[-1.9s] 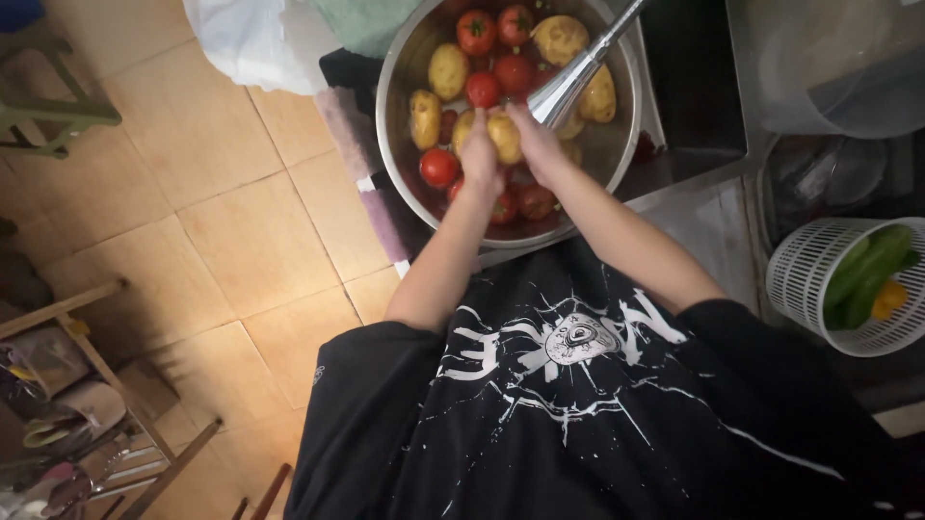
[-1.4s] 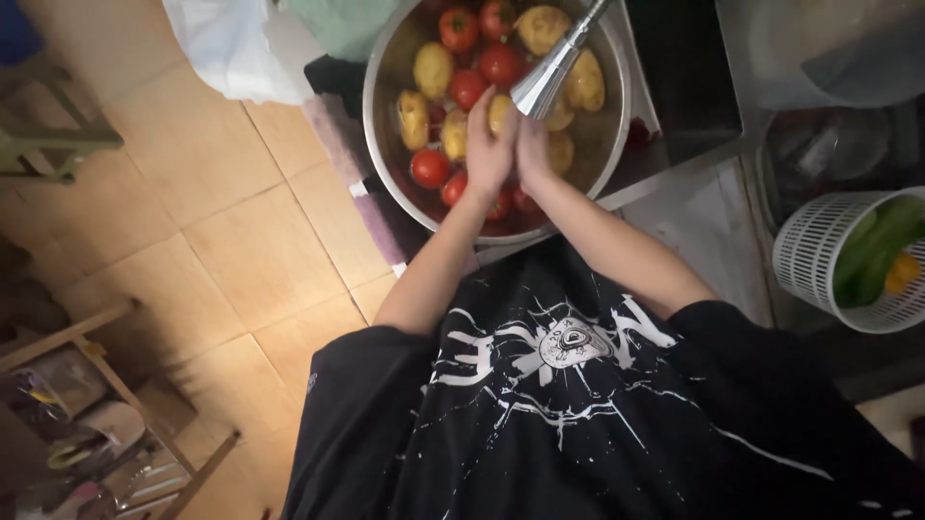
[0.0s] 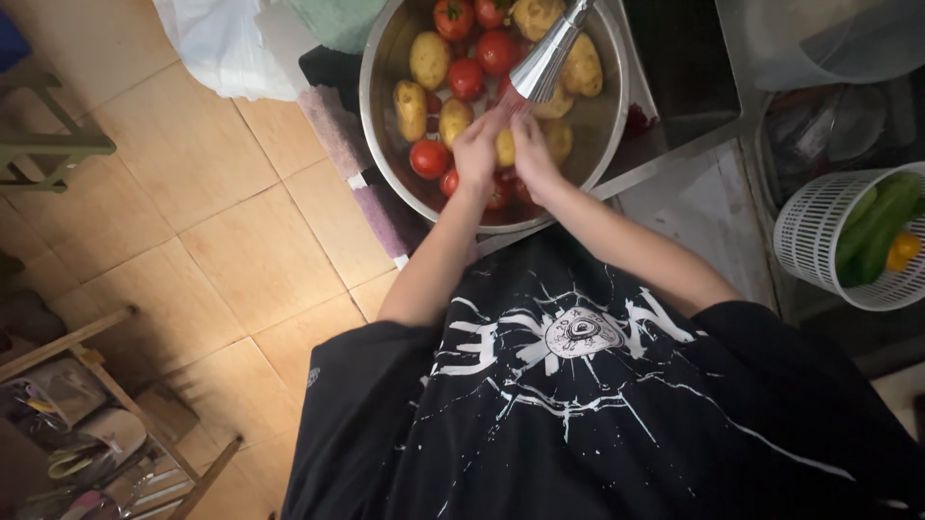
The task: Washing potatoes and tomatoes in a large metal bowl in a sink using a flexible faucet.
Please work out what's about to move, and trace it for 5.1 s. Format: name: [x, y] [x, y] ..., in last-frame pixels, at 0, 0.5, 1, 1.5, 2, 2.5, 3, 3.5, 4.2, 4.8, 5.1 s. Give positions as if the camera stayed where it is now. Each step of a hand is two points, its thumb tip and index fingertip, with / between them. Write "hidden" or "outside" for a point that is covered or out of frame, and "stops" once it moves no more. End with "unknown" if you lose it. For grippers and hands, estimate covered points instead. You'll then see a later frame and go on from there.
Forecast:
yellow potato: [506, 146] [510, 140] [500, 128] [519, 145] [521, 143] [526, 134] [513, 150] [515, 134] [523, 133] [517, 130] [509, 146]
left hand: [504, 120]/[501, 106] [513, 121]/[511, 102] [489, 107]/[502, 104] [522, 148]/[503, 98] [505, 113]/[516, 108] [528, 134]/[522, 105] [521, 132]/[516, 113] [505, 126]/[500, 104] [515, 140]/[513, 108] [519, 128]/[511, 102] [502, 117]/[507, 110]
right hand: [525, 110]/[516, 105] [524, 108]/[510, 106] [514, 120]/[506, 115] [523, 112]/[514, 102] [538, 115]/[517, 111] [539, 109]/[518, 113] [530, 112]/[518, 116] [537, 113]/[521, 109] [544, 106]/[519, 114] [532, 115]/[517, 112] [527, 123]/[519, 108]

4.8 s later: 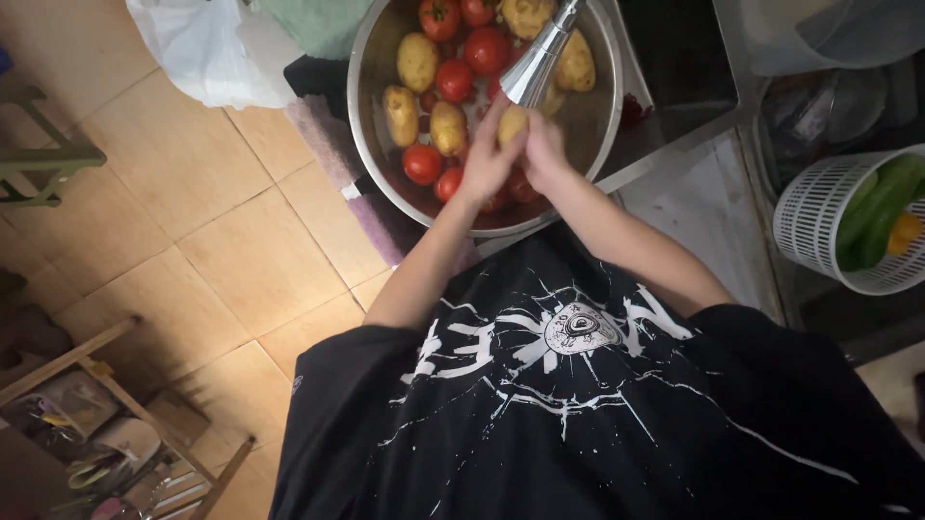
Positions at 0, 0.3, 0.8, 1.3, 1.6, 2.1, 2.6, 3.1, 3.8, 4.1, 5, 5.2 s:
yellow potato: [513, 127] [503, 143] [507, 151] [507, 139] [497, 147] [502, 140] [512, 146] [507, 147] [514, 132] [516, 138] [840, 32] [785, 51]
left hand: [514, 125]/[505, 99] [497, 114]/[502, 107] [506, 117]/[509, 106] [497, 113]/[499, 112] [494, 108]/[494, 117] [515, 133]/[505, 111] [512, 156]/[509, 116] [512, 147]/[511, 117] [486, 97]/[502, 87] [468, 104]/[490, 97] [475, 170]/[480, 151] [478, 168]/[474, 135]
right hand: [528, 111]/[513, 109] [522, 119]/[514, 104] [521, 119]/[517, 107] [524, 112]/[501, 115] [515, 117]/[501, 114] [525, 114]/[503, 119] [531, 108]/[504, 124] [528, 110]/[503, 127] [539, 109]/[516, 105] [531, 121]/[512, 119] [802, 23]/[828, 7] [767, 32]/[772, 27]

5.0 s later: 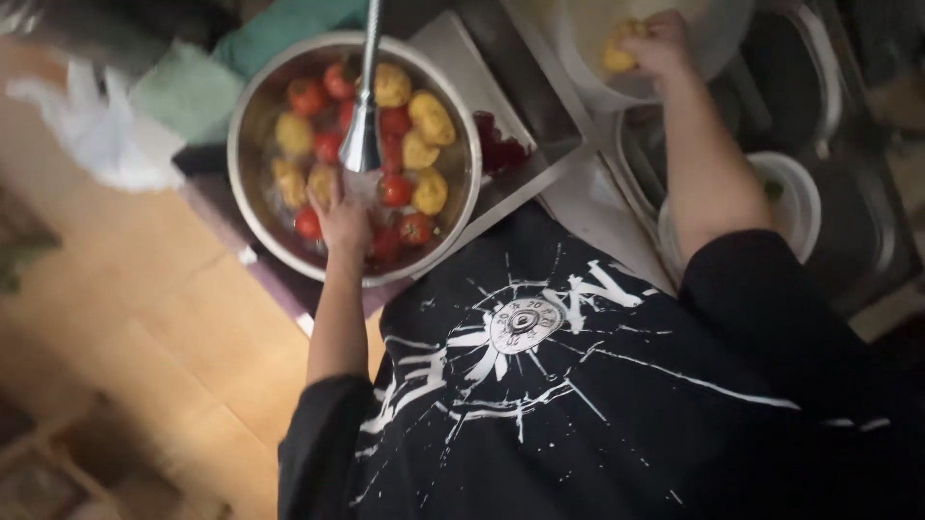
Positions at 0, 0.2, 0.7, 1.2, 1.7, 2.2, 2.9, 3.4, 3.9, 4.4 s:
yellow potato: [623, 46] [596, 65] [557, 122] stops
red tomato: hidden hidden [369, 175] [395, 190] [399, 196] [383, 197] [401, 196] [508, 149] [615, 86] hidden
left hand: [369, 207]/[371, 188] [367, 205]/[356, 175] [348, 174]/[377, 167] [395, 206]/[380, 189] [415, 205]/[383, 172] [368, 176]/[376, 160] [377, 172]/[394, 164] [363, 182]/[328, 153] [359, 189]/[322, 176] [331, 180]/[362, 183]
right hand: [626, 38]/[644, 21] [605, 48]/[610, 42] [503, 144]/[501, 125] [395, 161]/[387, 167] [393, 171]/[392, 168] [385, 182]/[378, 165] [426, 176]/[410, 184] [522, 118]/[515, 118] [599, 65]/[608, 60] [518, 98]/[526, 91]

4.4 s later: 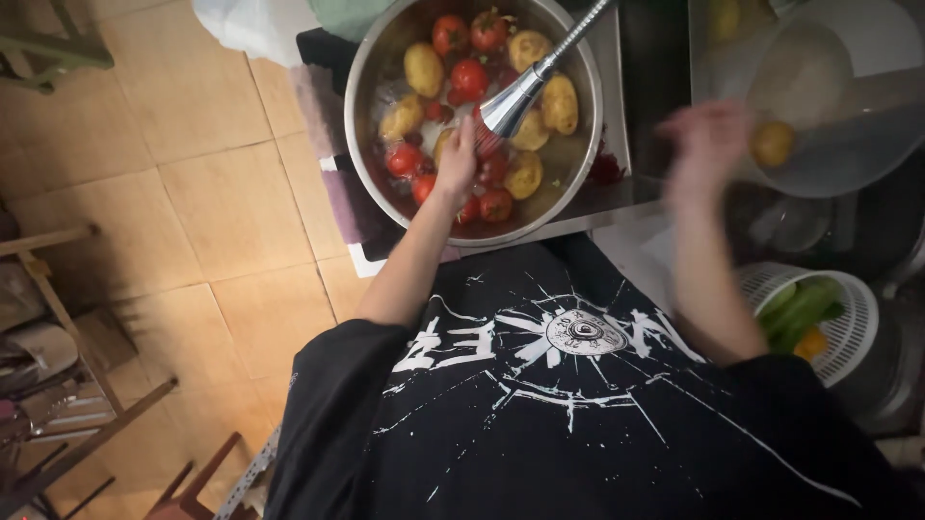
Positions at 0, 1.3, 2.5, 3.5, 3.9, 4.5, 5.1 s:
red tomato: [484, 139] [506, 160] [770, 122] [691, 96] stops
red tomato: [426, 189] [426, 189] hidden [435, 166] [427, 179] [417, 172] [417, 169]
left hand: [463, 117]/[486, 133] [495, 135]/[499, 136] [466, 185]/[445, 160] [417, 145]/[428, 151] [426, 150]/[434, 138] [403, 139]/[431, 141] [396, 141]/[423, 152]
right hand: [688, 113]/[698, 110] [511, 136]/[497, 134] [744, 109]/[756, 100] [456, 138]/[439, 136] [442, 146]/[426, 153] [410, 173]/[423, 148] [451, 156]/[441, 157]

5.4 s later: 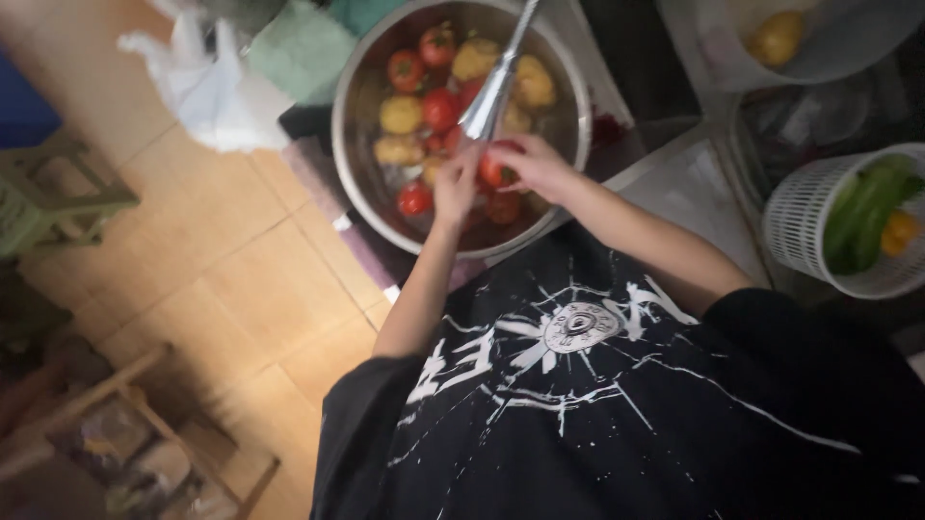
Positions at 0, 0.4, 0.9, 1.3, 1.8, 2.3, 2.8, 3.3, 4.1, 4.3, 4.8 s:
red tomato: [499, 165] [794, 32] [789, 46] stops
red tomato: hidden hidden [481, 166] [489, 167] [491, 148] [492, 145] [502, 157] [506, 161] outside outside hidden
red tomato: [413, 199] [413, 199] [413, 199] [413, 199] [413, 199] [413, 199] [413, 199] [413, 199] [413, 199] [493, 171] [530, 167]
left hand: [473, 153]/[482, 149] [489, 186]/[473, 154] [494, 167]/[475, 141] [460, 150]/[486, 150] [477, 156]/[470, 140] [469, 128]/[489, 117] [481, 134]/[499, 127] [510, 147]/[501, 136] [516, 214]/[490, 171] [519, 212]/[486, 162] [504, 219]/[476, 183]
right hand: [497, 149]/[493, 141] [773, 32]/[816, 12] [774, 13]/[784, 8] [534, 153]/[528, 153] [481, 127]/[478, 127] [485, 155]/[477, 124] [518, 135]/[508, 135] [539, 132]/[512, 140] outside outside [779, 28]/[778, 21]

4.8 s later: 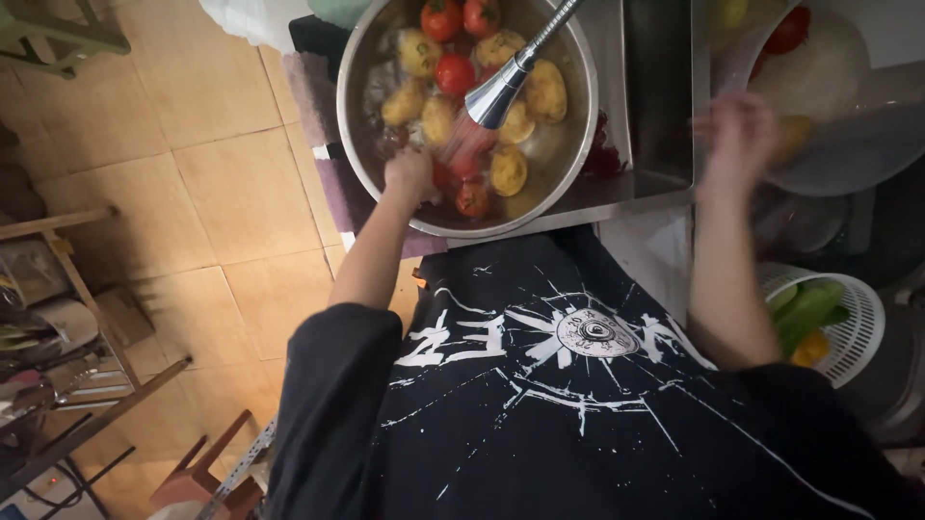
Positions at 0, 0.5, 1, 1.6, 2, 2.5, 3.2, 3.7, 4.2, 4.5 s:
red tomato: [441, 143] [484, 150] [482, 130] [510, 152] hidden hidden hidden hidden [563, 150] [825, 108]
left hand: [436, 198]/[421, 153] [490, 139]/[480, 125] [477, 119]/[481, 105] [500, 132]/[500, 113] [496, 104]/[495, 84] [546, 158]/[539, 129] [562, 118]/[557, 104] [523, 121]/[522, 107] [490, 121]/[501, 142] [513, 168]/[499, 122]
right hand: [725, 103]/[727, 95] [505, 128]/[493, 126] [506, 108]/[487, 112] [514, 120]/[503, 120] [500, 120]/[489, 122] [558, 122]/[538, 112] [579, 115]/[574, 111] [536, 119]/[531, 116] [558, 148]/[573, 129] [795, 100]/[848, 86]

